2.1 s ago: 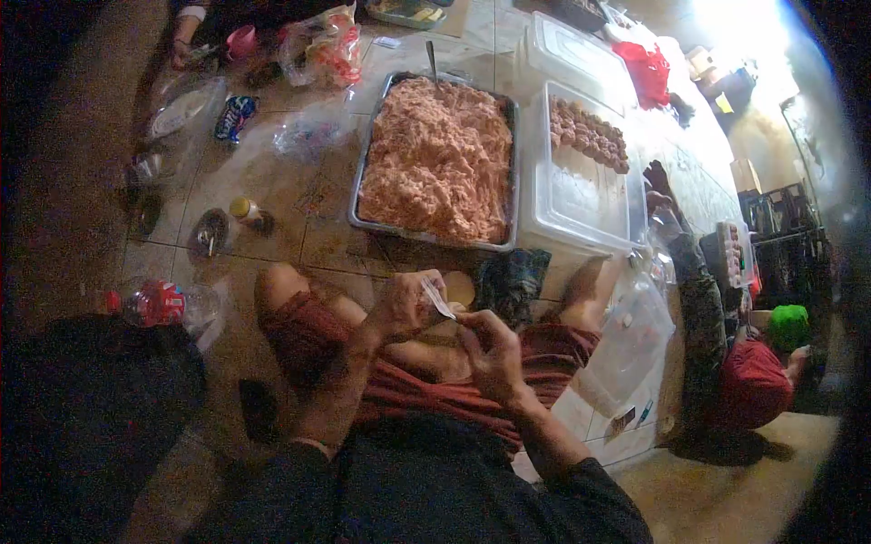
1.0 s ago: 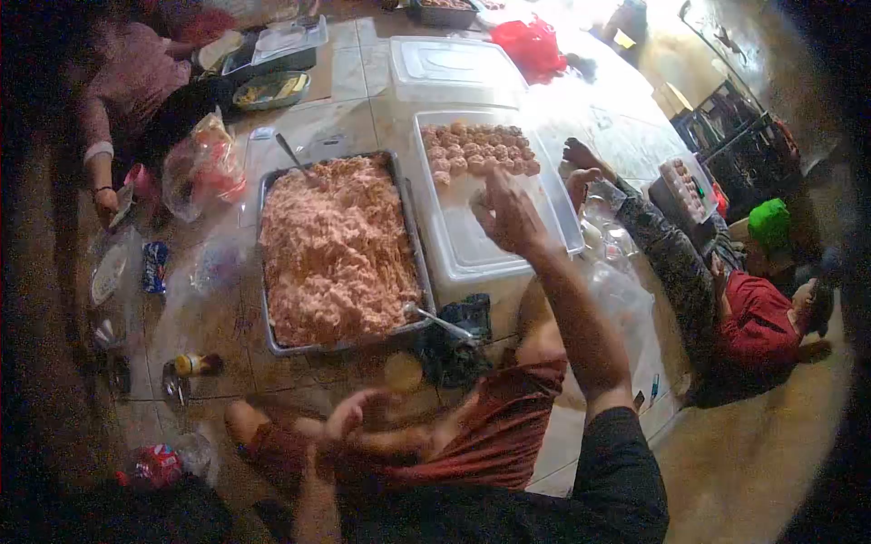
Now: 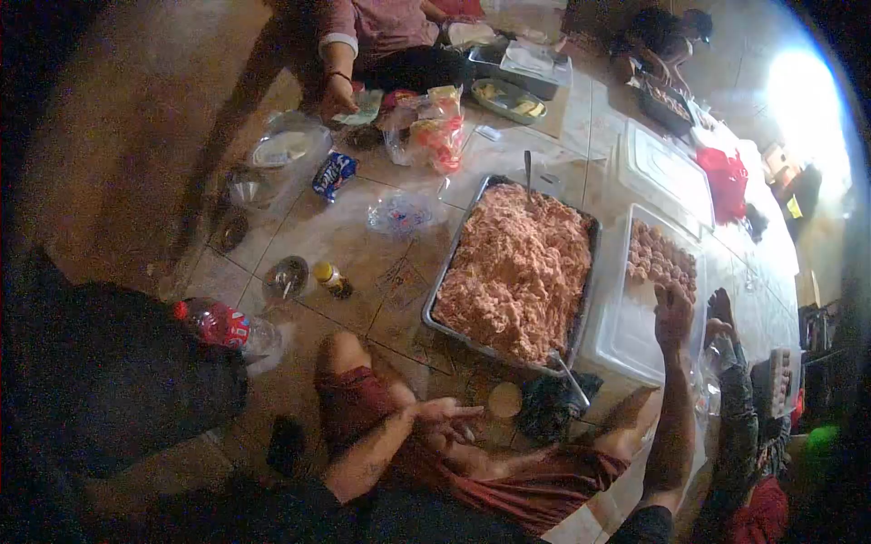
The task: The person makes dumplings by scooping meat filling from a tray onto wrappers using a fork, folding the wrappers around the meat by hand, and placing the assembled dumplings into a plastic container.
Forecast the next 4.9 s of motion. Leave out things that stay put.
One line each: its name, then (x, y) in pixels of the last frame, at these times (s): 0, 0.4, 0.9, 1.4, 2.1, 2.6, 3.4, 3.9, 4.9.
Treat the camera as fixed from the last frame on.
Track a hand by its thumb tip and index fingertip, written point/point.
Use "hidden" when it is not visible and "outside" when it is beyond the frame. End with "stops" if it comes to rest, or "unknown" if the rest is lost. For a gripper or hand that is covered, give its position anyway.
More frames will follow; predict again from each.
dark blue cloth: (551, 405) (551, 405) (569, 391) (578, 396) (554, 410) stops
greenish banknote: (359, 107) (359, 107) (359, 107) (359, 107) (359, 107) (359, 107) (433, 135) (328, 373) hidden
left hand: (479, 424)/(481, 423) (473, 408)/(483, 425) (481, 362)/(532, 394) (542, 437)/(551, 423) (494, 407)/(507, 407) (517, 410)/(516, 398) (512, 420)/(515, 409) (480, 434)/(480, 420) (497, 421)/(499, 408)
right hand: (658, 292)/(662, 290) (662, 392)/(668, 383) (576, 403)/(585, 387) (573, 395)/(586, 389) (557, 361)/(561, 357) (563, 343)/(566, 337) (430, 136)/(426, 150) (351, 368)/(349, 360) (414, 425)/(407, 409)

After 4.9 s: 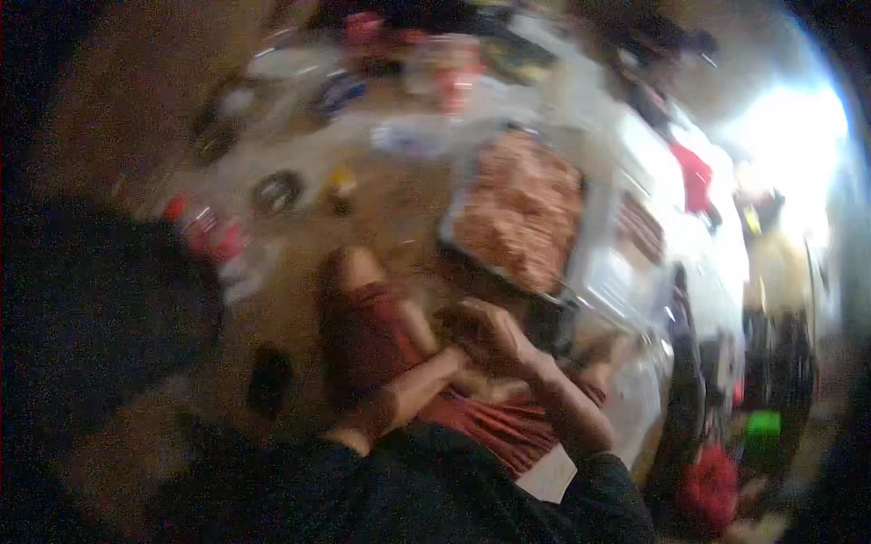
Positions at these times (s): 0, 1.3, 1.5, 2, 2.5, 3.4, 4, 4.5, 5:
metal fork: hidden (530, 258) (533, 263) (555, 260) (539, 299) (512, 231) (530, 317) (521, 312) (510, 324)
dumpling wrapper with meat filling: hidden (487, 323) (496, 323) (497, 308) (521, 278) (461, 313) (486, 299) (484, 302) (478, 290)
left hand: (494, 344)/(494, 332) (508, 327)/(504, 320) (511, 326)/(507, 320) (504, 304)/(508, 297) (473, 238)/(528, 250) (450, 267)/(484, 296) (473, 250)/(518, 289) (463, 253)/(504, 281) (444, 258)/(492, 265)
right hand: (451, 329)/(442, 313) (530, 256)/(530, 244) (532, 261)/(534, 245) (558, 263)/(553, 268) (543, 315)/(544, 308) (518, 236)/(517, 230) (545, 342)/(538, 324) (528, 333)/(530, 319) (512, 350)/(515, 335)

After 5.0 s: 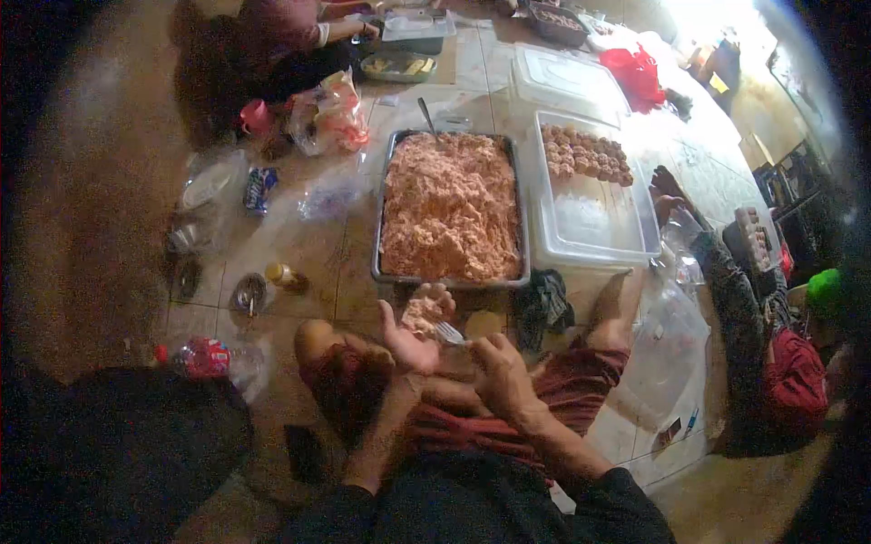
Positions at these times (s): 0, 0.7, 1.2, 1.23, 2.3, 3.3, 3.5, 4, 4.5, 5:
metal fork: (459, 339) (480, 303) (486, 307) (489, 308) (483, 341) (487, 322) (481, 343) (493, 346) (499, 327) (479, 346)
dumpling wrapper with meat filling: (423, 316) (433, 323) (459, 393) (459, 387) (437, 314) (431, 314) (431, 317) (446, 330) stops
left hand: (378, 302)/(426, 286) (405, 297)/(442, 292) (469, 384)/(474, 388) (463, 371)/(473, 382) (463, 318)/(459, 303) (454, 320)/(440, 299) (451, 321)/(444, 297) (471, 342)/(456, 311) (468, 339)/(456, 312) (467, 318)/(450, 314)
right hand: (477, 362)/(473, 346) (480, 329)/(479, 320) (486, 331)/(487, 329) (487, 333)/(488, 334) (491, 348)/(483, 345) (495, 344)/(488, 331) (482, 365)/(474, 355) (495, 368)/(488, 360) (506, 345)/(504, 337) (496, 360)/(499, 350)

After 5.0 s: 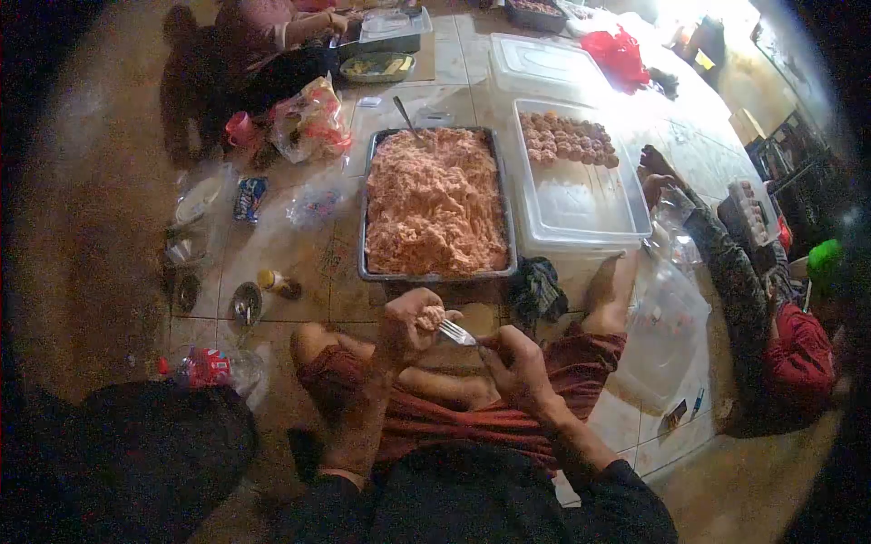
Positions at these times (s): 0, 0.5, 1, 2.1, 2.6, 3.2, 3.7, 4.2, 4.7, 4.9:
metal fork: (465, 339) (470, 261) (457, 312) (448, 322) (467, 252) (444, 318) (441, 323) (442, 316) (445, 317) (444, 324)
dumpling wrapper with meat filling: (430, 320) (422, 313) (437, 304) (419, 310) (404, 309) (419, 310) (418, 317) (423, 307) (423, 310) (434, 316)
left hand: (450, 312)/(434, 309) (449, 333)/(438, 312) (444, 309)/(440, 303) (438, 309)/(426, 303) (442, 326)/(428, 307) (443, 314)/(426, 311) (445, 319)/(431, 313) (445, 314)/(434, 301) (450, 321)/(434, 308) (459, 322)/(440, 309)
right hand: (483, 352)/(485, 341) (485, 268)/(480, 254) (484, 336)/(475, 316) (479, 337)/(475, 328) (478, 262)/(478, 253) (467, 332)/(463, 326) (469, 334)/(469, 331) (469, 327)/(469, 322) (480, 333)/(478, 325) (466, 343)/(466, 334)

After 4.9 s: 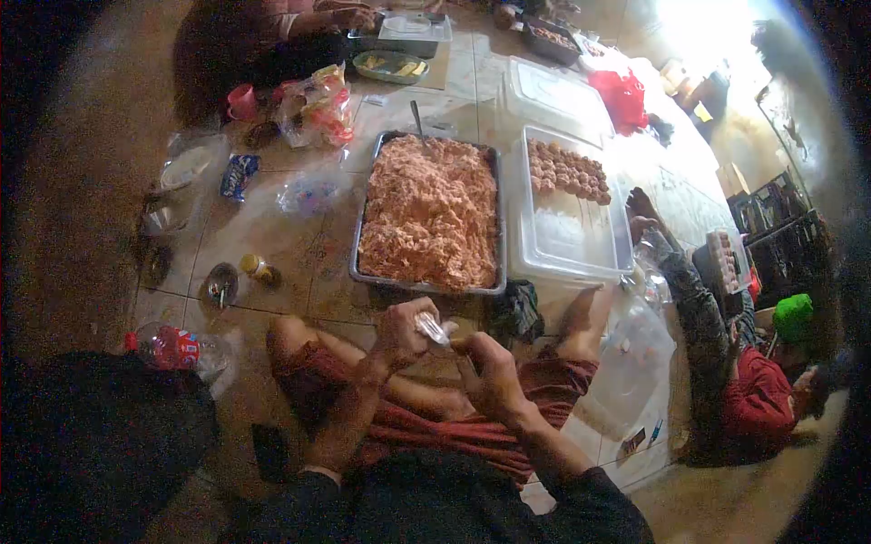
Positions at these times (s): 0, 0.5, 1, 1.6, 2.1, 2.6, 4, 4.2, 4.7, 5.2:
metal fork: (440, 335) (489, 277) (477, 270) (438, 331) (466, 271) hidden (490, 283) stops
dark blue cloth: (516, 311) (516, 311) (516, 311) (516, 311) (516, 311) (516, 311) (516, 311) (517, 311) (510, 339) (540, 310)
dumpling wrapper with meat filling: (425, 325) (414, 336) (406, 333) (425, 322) (431, 312) (490, 273) (561, 190) stops
left hand: (449, 334)/(431, 320) (441, 351)/(426, 342) (437, 353)/(424, 339) (440, 332)/(427, 323) (434, 329)/(435, 309) (444, 302)/(455, 267) (377, 329)/(393, 333) (407, 311)/(443, 327) (473, 291)/(510, 285) (495, 357)/(486, 333)
right hand: (459, 356)/(461, 347) (491, 282)/(488, 274) (487, 287)/(486, 261) (465, 348)/(466, 340) (471, 272)/(468, 263) (485, 280)/(487, 255) (596, 264)/(592, 270) (526, 326)/(536, 295) (532, 355)/(542, 328) (544, 309)/(564, 305)

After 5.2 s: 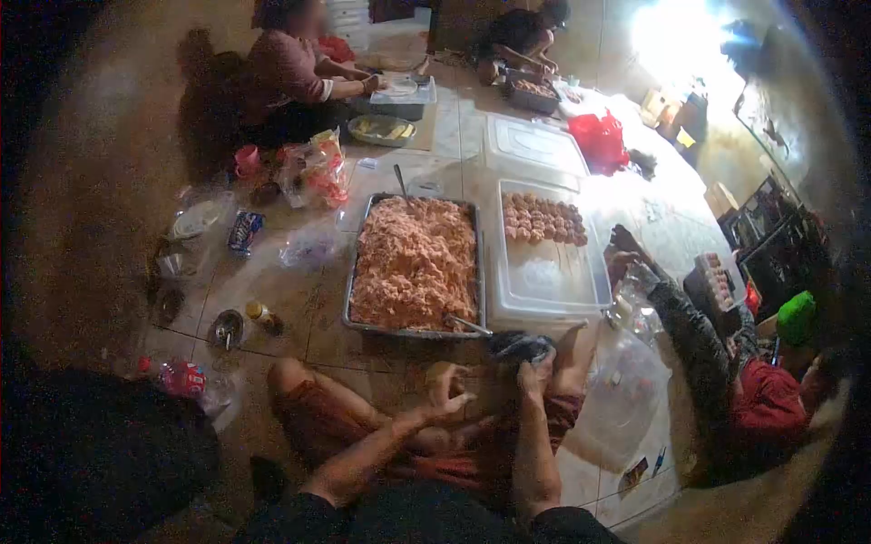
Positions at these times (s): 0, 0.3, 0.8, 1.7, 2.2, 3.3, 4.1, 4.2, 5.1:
metal fork: (468, 324) (468, 324) (449, 286) (439, 308) (461, 291) (470, 319) (424, 335) (421, 340) (424, 362)
dark blue cloth: (521, 350) (456, 354) stops
round dumpling wrapper with meat filling: hidden hidden (440, 384) (435, 388) (427, 352) (411, 377) (407, 323) (401, 329) (401, 361)
left hand: (477, 395)/(468, 374) (451, 396)/(445, 392) (452, 386)/(447, 380) (435, 372)/(439, 375) (394, 329)/(429, 332) (392, 353)/(418, 358) (358, 311)/(405, 299) (345, 314)/(393, 301) (358, 325)/(408, 335)
right hand: (527, 349)/(547, 344) (482, 318)/(489, 319) (459, 295)/(456, 287) (449, 319)/(441, 313) (468, 303)/(469, 296) (480, 323)/(479, 314) (439, 351)/(435, 341) (438, 357)/(433, 345) (450, 372)/(434, 353)

